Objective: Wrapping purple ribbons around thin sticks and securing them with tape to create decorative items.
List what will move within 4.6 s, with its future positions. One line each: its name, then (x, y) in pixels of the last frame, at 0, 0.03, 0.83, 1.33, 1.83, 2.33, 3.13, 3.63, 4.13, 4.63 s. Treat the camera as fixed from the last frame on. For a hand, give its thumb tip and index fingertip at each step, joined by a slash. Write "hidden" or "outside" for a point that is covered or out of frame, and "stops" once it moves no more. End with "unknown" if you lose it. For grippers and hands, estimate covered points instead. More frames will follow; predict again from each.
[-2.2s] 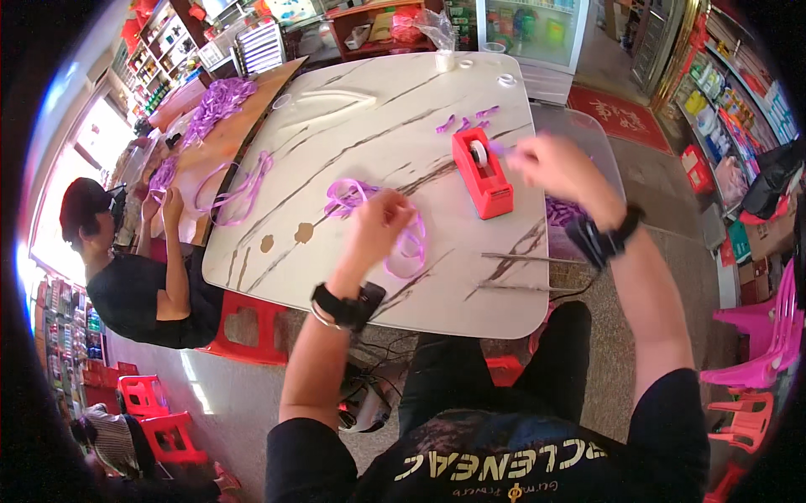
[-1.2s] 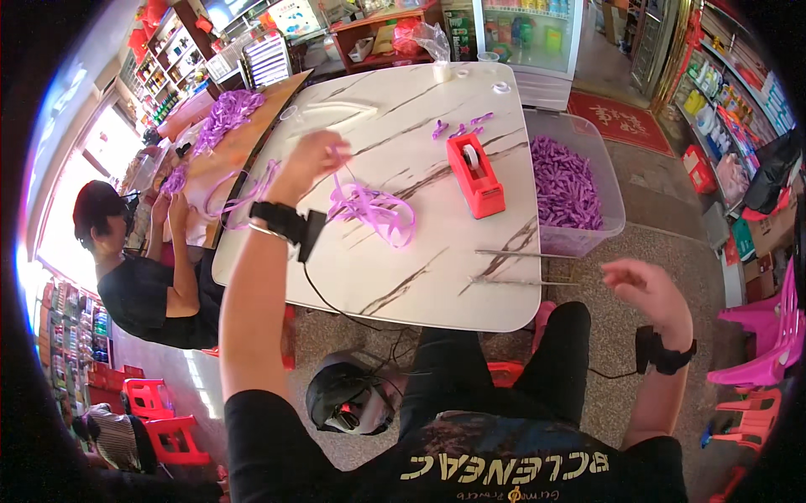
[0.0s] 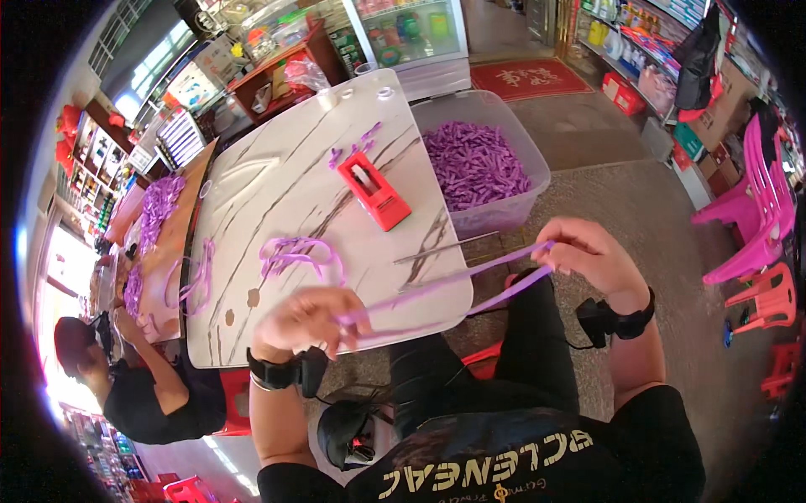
purple ribbon loop: (451, 297) (456, 299) (528, 290) (512, 260) (513, 265) (496, 275) (489, 317) (499, 315) (520, 270) (485, 248)
left hand: (340, 332)/(345, 330) (355, 349)/(359, 342) (529, 285)/(531, 289) (516, 245)/(521, 244) (496, 208)/(509, 219) (410, 243)/(413, 259) (490, 314)/(485, 322) (484, 319)/(487, 319) (466, 231)/(466, 227) (474, 236)/(470, 233)
right hand: (546, 256)/(536, 261) (551, 255)/(541, 257) (550, 286)/(537, 264) (520, 269)/(509, 247) (524, 322)/(516, 322) (575, 297)/(571, 288) (509, 318)/(505, 303) (507, 312)/(506, 328) (521, 244)/(517, 251) (489, 257)/(483, 263)

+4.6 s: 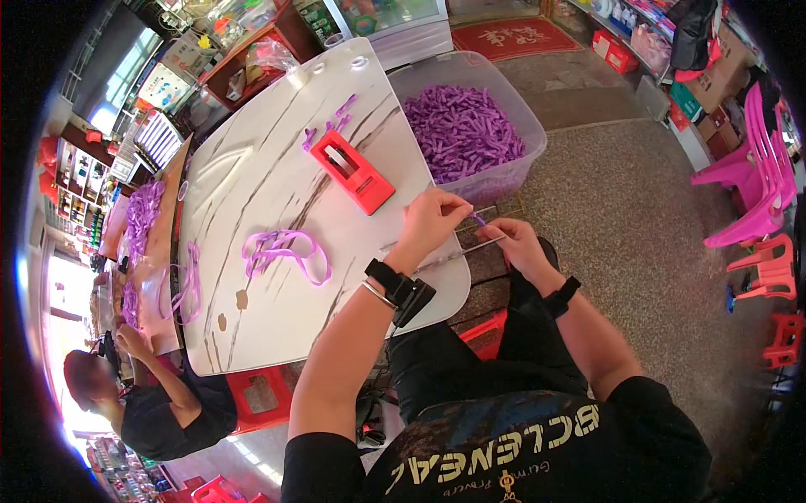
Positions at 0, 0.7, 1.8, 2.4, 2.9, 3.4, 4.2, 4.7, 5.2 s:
purple ribbon loop: (480, 223) (490, 263) (520, 298) (457, 169) (472, 213) (486, 257) (498, 275) (498, 276) (475, 208)
left hand: (467, 211)/(463, 208) (474, 205)/(464, 204) (473, 201)/(457, 204) (458, 203)/(453, 209) (471, 206)/(464, 214) (473, 215)/(462, 213) (475, 219)/(465, 218) (475, 218)/(464, 217) (451, 199)/(452, 206)
right hand: (485, 232)/(479, 238) (509, 317)/(505, 313) (560, 395)/(550, 392) (432, 89)/(417, 99) (457, 166)/(459, 175) (504, 292)/(497, 303) (523, 332)/(515, 340) (527, 337)/(516, 340) (467, 164)/(456, 173)

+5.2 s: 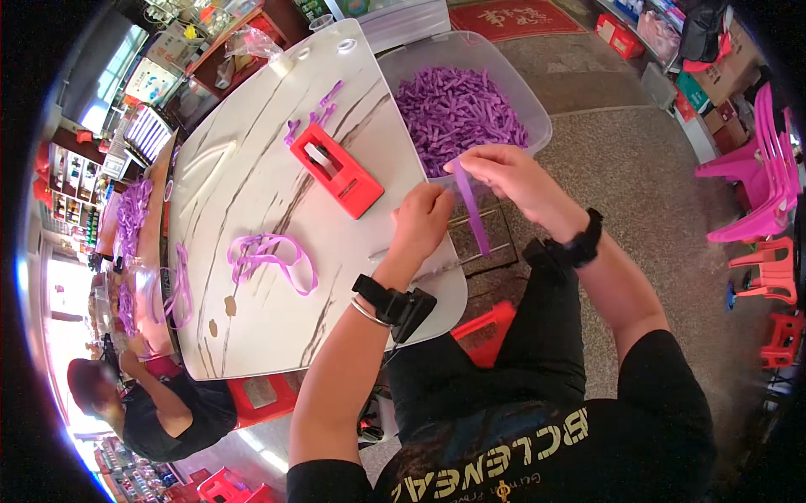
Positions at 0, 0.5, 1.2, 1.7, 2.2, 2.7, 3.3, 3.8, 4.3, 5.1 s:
purple ribbon loop: (472, 210) (476, 225) (479, 234) (479, 233) (480, 231) (478, 245) (481, 245) stops
piece of clear tape: hidden hidden hidden hidden hidden hidden (338, 159) (368, 198) (454, 211) (481, 230)
left hand: (447, 198)/(447, 204) (465, 209)/(459, 205) (470, 217)/(460, 214) (466, 267)/(481, 267) (464, 266)/(484, 262) (471, 283)/(481, 273) (477, 283)/(483, 267) (475, 284)/(478, 274) (474, 286)/(474, 272) (471, 286)/(483, 262)
right hand: (464, 163)/(452, 172) (468, 189)/(459, 197) (487, 253)/(487, 256) (488, 259)/(484, 265) (500, 250)/(498, 261) (364, 163)/(373, 160) (342, 163)/(346, 163) (374, 201)/(383, 197) (451, 203)/(460, 203) (489, 230)/(500, 218)

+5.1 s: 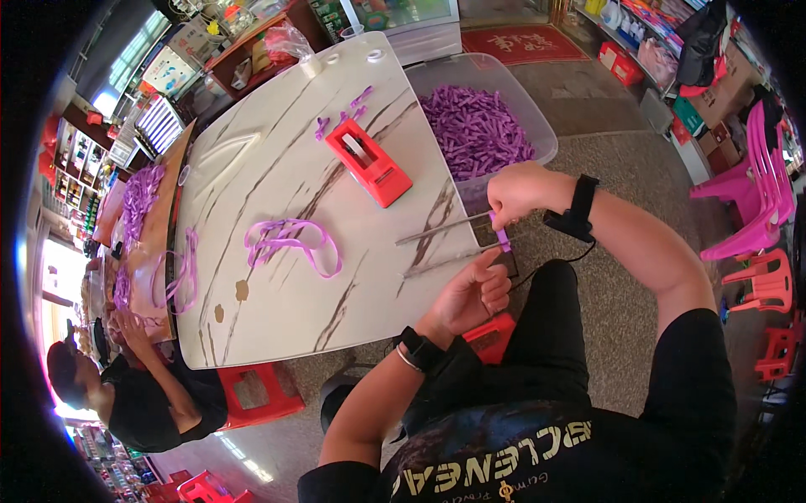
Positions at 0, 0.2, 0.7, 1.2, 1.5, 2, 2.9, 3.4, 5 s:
right hand: (504, 228)/(514, 218) (501, 230)/(518, 211) (487, 234)/(471, 234) (486, 231)/(482, 237) (493, 225)/(489, 230) (508, 222)/(498, 232) (482, 233)/(479, 245) (519, 212)/(515, 221) (491, 231)/(483, 241)

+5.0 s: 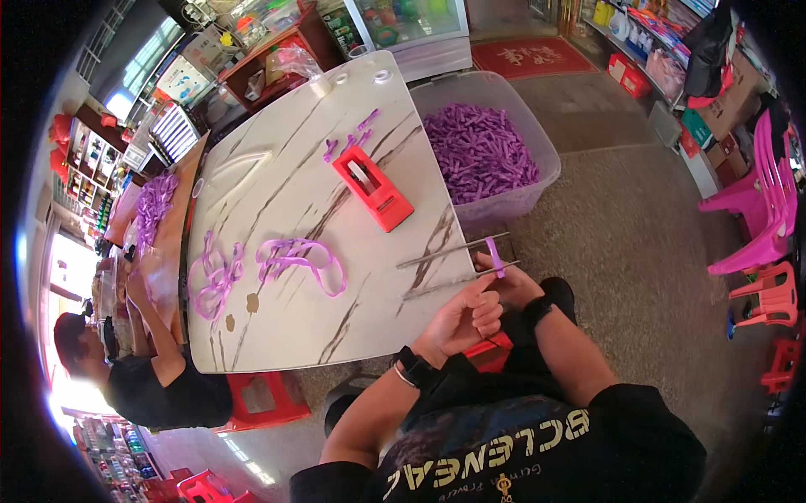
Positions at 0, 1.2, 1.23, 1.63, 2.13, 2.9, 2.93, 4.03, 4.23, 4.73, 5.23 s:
purple ribbon loop: hidden hidden hidden hidden (290, 255) (214, 199) (217, 195) (485, 327) (492, 322) (526, 315) (566, 288)
left hand: (482, 296)/(498, 276) outside outside outside (269, 242)/(267, 241) (175, 179)/(177, 180) (175, 170)/(178, 171) (475, 292)/(477, 300) (480, 280)/(476, 291) (506, 280)/(507, 292) (444, 268)/(441, 285)
right hand: (486, 252)/(477, 261) (542, 193)/(550, 197) (527, 181)/(535, 185) (387, 110)/(373, 99) (581, 315)/(562, 280) (543, 311)/(526, 287) (541, 311)/(525, 287) (505, 297)/(505, 312) (513, 294)/(512, 309) (565, 277)/(563, 292) (680, 249)/(666, 241)

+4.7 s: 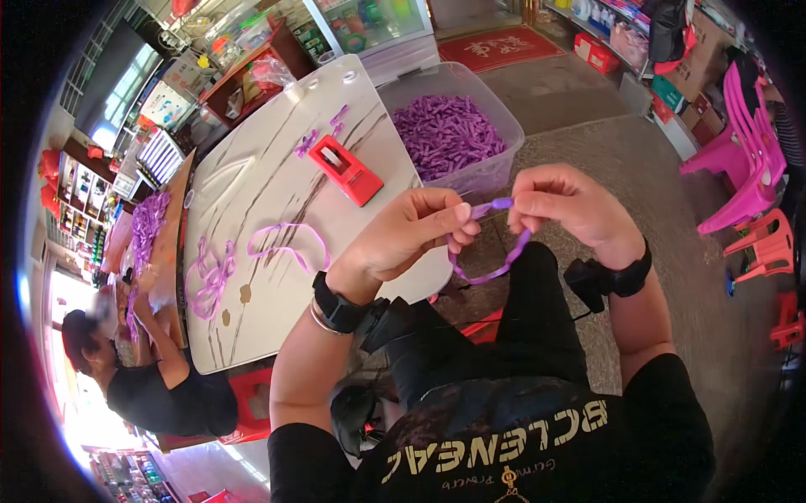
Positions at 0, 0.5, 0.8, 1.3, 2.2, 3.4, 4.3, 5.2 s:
purple ribbon loop: (489, 243) (526, 217) (520, 208) (525, 212) (519, 216) (495, 235) (484, 261) (482, 258)
left hand: (463, 209)/(468, 225) (410, 212)/(411, 232) (400, 220)/(403, 239) (432, 251)/(433, 262) (509, 200)/(513, 213) (399, 262)/(396, 274) (462, 274)/(462, 268) (453, 269)/(458, 263)
right hand: (519, 200)/(522, 218) (639, 172)/(623, 167) (640, 162)/(627, 158) (620, 146)/(613, 160) (541, 175)/(537, 179) (573, 228)/(577, 186) (526, 259)/(521, 238) (502, 254)/(484, 227)

